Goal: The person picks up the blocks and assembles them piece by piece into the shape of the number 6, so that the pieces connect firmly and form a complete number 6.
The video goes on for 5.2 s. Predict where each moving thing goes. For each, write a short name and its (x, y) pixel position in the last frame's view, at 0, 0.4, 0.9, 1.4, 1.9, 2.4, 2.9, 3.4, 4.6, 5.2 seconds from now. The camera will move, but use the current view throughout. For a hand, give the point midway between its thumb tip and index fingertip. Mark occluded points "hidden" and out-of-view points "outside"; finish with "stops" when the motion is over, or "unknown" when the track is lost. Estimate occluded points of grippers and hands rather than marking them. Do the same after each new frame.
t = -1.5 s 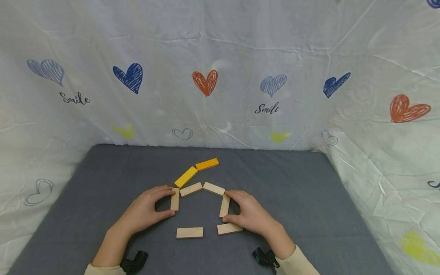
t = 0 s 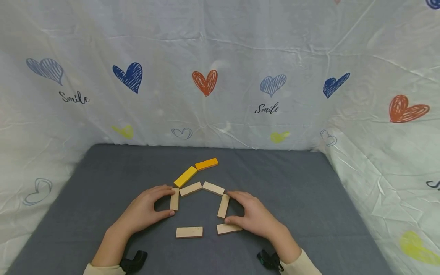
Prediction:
plain wooden block: (189, 232) (189, 232) (189, 232) (189, 232) (189, 232) (189, 232) (189, 232) (189, 232) (184, 220) (181, 219)
right hand: (223, 206) (217, 211) (198, 220) (186, 230) (185, 233) (186, 234) (186, 234) (186, 233) (180, 221) (178, 220)

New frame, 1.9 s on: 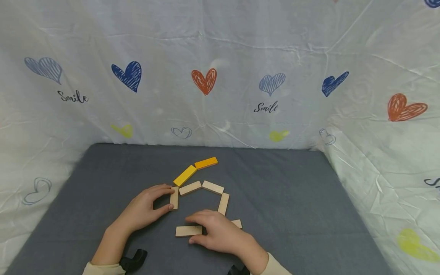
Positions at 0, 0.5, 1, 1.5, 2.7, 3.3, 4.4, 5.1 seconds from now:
plain wooden block: (188, 231) (188, 231) (188, 231) (188, 230) (183, 219) stops
right hand: (185, 232) (185, 233) (186, 232) (185, 231) (180, 220) (177, 219) stops

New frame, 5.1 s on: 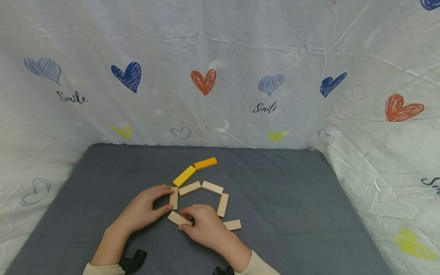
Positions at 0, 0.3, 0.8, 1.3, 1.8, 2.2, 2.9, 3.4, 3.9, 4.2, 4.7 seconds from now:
right hand: (176, 222) (176, 222) (177, 221) (176, 218) (184, 216) (197, 217) (216, 221) (226, 222) (228, 224) stops

